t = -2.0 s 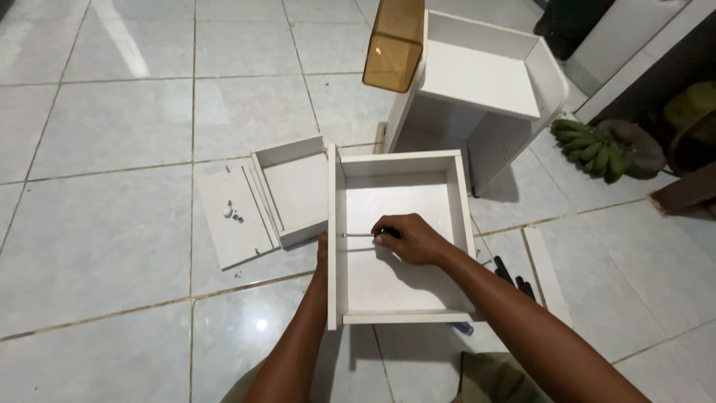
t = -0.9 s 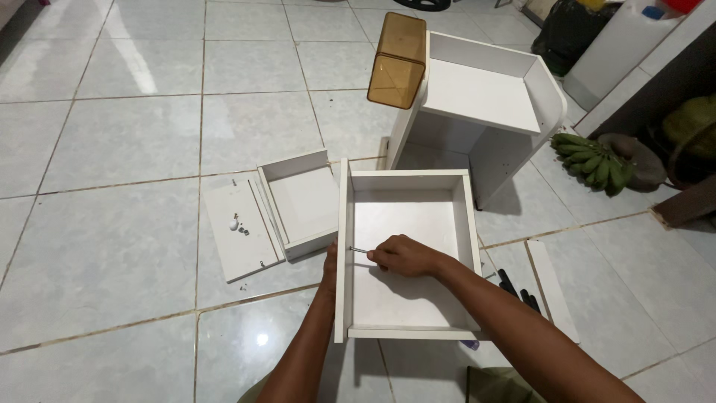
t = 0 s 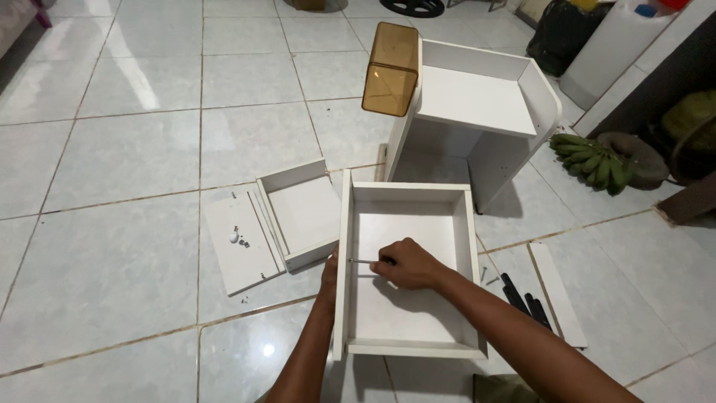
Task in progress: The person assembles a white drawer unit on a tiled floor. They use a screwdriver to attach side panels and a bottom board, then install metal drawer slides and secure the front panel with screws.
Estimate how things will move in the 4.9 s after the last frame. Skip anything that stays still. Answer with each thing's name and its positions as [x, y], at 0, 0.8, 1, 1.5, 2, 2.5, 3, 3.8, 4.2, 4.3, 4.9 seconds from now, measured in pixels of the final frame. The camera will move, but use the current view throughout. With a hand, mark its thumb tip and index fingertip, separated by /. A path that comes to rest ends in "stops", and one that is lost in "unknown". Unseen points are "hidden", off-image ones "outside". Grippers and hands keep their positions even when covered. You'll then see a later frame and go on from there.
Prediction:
white drawer with front panel: [408, 266] [411, 273] [411, 287] [434, 329] [439, 354] [434, 349] [488, 354] [490, 360] [485, 361] [471, 361] [389, 345]
black-handled screwdriver: [378, 262] [388, 262] [393, 271] [407, 302] [426, 324] hidden hidden [472, 312] [472, 316] [451, 315] [369, 313]
white drawer knob: hidden [337, 257] [342, 260] hidden hidden hidden [468, 313] [439, 291] [444, 293] [426, 294] [338, 298]
left hand: [336, 251]/[354, 238] [347, 252]/[359, 242] [356, 255]/[363, 254] [373, 276]/[388, 288] [396, 298]/[394, 308] [437, 303]/[378, 287] [482, 327]/[474, 306] [443, 288]/[445, 287] [445, 289]/[447, 288] [427, 288]/[430, 287] [337, 293]/[345, 295]
right hand: [371, 265]/[382, 271] [387, 267]/[392, 272] [393, 275]/[392, 279] [404, 311]/[412, 311] [423, 334]/[428, 332] [411, 329]/[402, 322] [433, 336]/[422, 329] [478, 312]/[483, 331] [480, 315]/[476, 330] [461, 313]/[458, 328] [377, 313]/[377, 328]

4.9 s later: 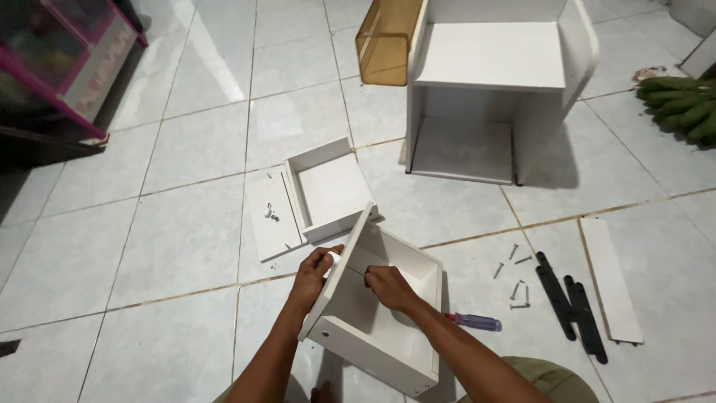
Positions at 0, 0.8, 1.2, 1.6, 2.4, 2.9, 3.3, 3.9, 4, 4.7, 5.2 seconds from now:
white drawer with front panel: [377, 305] [367, 288] stops
black-handled screwdriver: [365, 275] [354, 264] [362, 261] [362, 261] [361, 262] [362, 257] [367, 260] [370, 262] [369, 262] [369, 259] [368, 266]
left hand: [331, 254]/[340, 257] [318, 252]/[325, 258] [325, 250]/[332, 255] [324, 248]/[331, 253] [320, 244]/[328, 249] [317, 244]/[325, 249] [317, 244]/[325, 249] [316, 243]/[324, 248] [316, 243]/[324, 248] [319, 240]/[327, 246] [323, 238]/[331, 244]
right hand: [371, 276]/[372, 289] [351, 262]/[360, 272] [356, 261]/[372, 270] [355, 258]/[368, 272] [351, 264]/[367, 271] [354, 264]/[370, 262] [356, 268]/[371, 268] [364, 267]/[374, 275] [365, 267]/[376, 272] [360, 266]/[372, 266] [365, 269]/[371, 280]

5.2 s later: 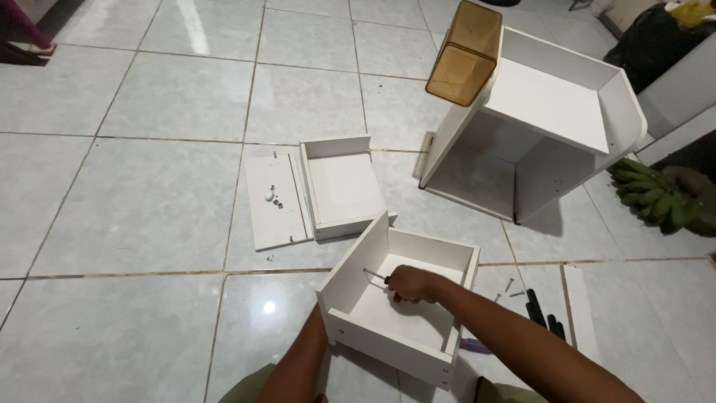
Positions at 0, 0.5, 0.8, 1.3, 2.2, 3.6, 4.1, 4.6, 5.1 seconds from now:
black-handled screwdriver: [386, 279] [386, 275] [389, 269] [490, 223] hidden [502, 338] stops
purple and red screwdriver: [470, 345] [470, 345] [470, 345] [470, 345] [497, 337] [412, 285] stops
right hand: [390, 283]/[392, 295] [397, 286]/[399, 283] [402, 280]/[402, 281] [485, 227]/[481, 242] [517, 351]/[503, 340] [429, 298]/[430, 295] stops

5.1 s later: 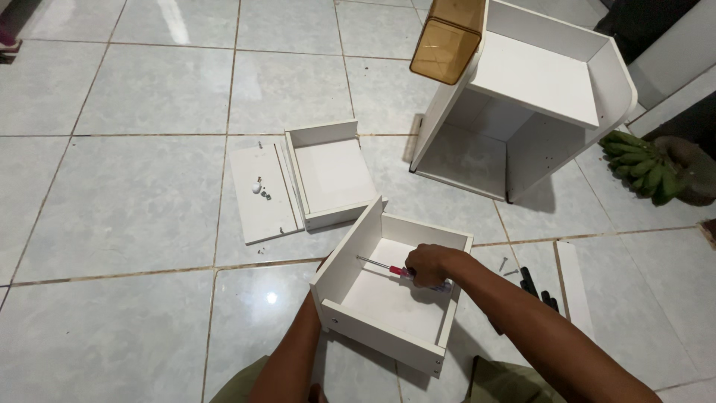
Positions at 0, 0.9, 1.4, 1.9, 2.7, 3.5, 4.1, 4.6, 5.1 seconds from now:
black-handled screwdriver: [494, 324] [494, 324] [494, 324] [494, 324] [494, 324] [494, 324] [494, 324] [488, 314] [391, 263]
purple and red screwdriver: [402, 272] [404, 274] [404, 264] [405, 267] [477, 249] [468, 251] [460, 316] [465, 336] [465, 336]
left hand: [348, 231]/[355, 239] [349, 230]/[357, 238] [348, 240]/[355, 249] [348, 250]/[355, 258] [346, 254]/[353, 262] [359, 265]/[357, 264] [345, 271]/[350, 269] [348, 257]/[349, 263] [350, 251]/[352, 265]
right hand: [422, 281]/[421, 280] [423, 284]/[423, 283] [415, 266]/[416, 276] [414, 276]/[414, 275] [445, 272]/[474, 268] [447, 279]/[468, 266] [455, 321]/[464, 326] [482, 323]/[490, 315] [400, 273]/[398, 272]

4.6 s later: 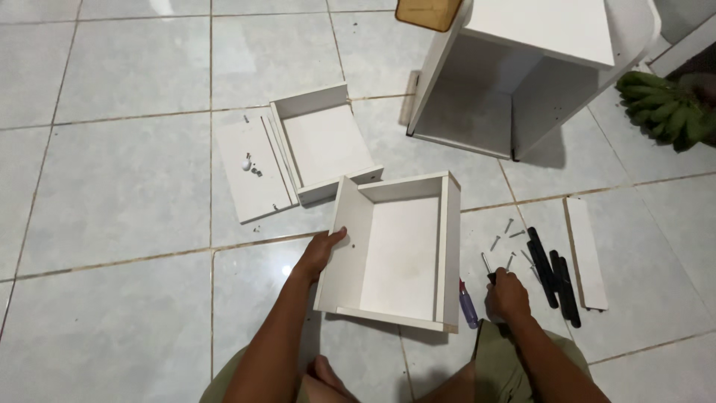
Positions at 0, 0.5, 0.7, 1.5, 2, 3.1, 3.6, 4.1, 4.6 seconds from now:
white drawer with front panel: [392, 252] [399, 246] [397, 245] [399, 243] [401, 244] [409, 249] [412, 259] [408, 262] [391, 265]
black-handled screwdriver: [492, 276] [374, 237] [372, 243] [371, 240] [367, 243] [386, 244] [406, 241] [439, 245] [438, 253]
left hand: [345, 227]/[348, 232] [347, 220]/[351, 233] [347, 219]/[351, 228] [349, 218]/[355, 229] [353, 232]/[357, 238] [366, 231]/[369, 237] [377, 234]/[365, 245] [355, 224]/[363, 240] [358, 243]/[355, 245]
right hand: [488, 283]/[497, 274] [398, 240]/[396, 239] [389, 241]/[393, 245] [388, 238]/[390, 242] [375, 241]/[386, 258] [391, 244]/[397, 253] [392, 246]/[395, 256] [391, 250]/[389, 260] [388, 253]/[394, 271]

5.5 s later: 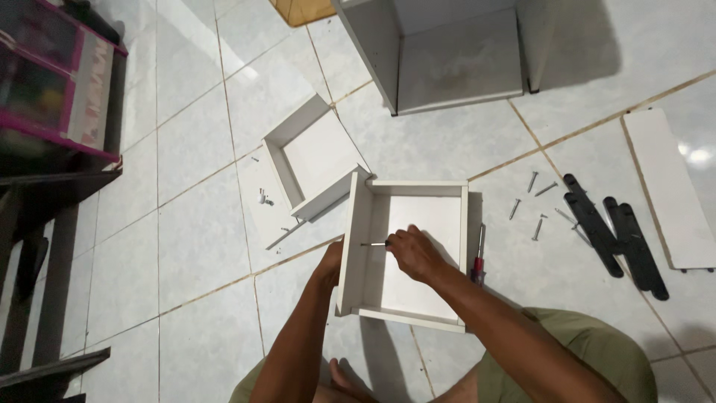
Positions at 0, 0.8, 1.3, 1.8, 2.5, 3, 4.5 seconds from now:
right hand: [388, 249]/[395, 250] [385, 253]/[391, 263] [383, 253]/[388, 252] [382, 254]/[393, 255] [388, 251]/[393, 261] [384, 250]/[390, 256] [384, 255]/[394, 266]

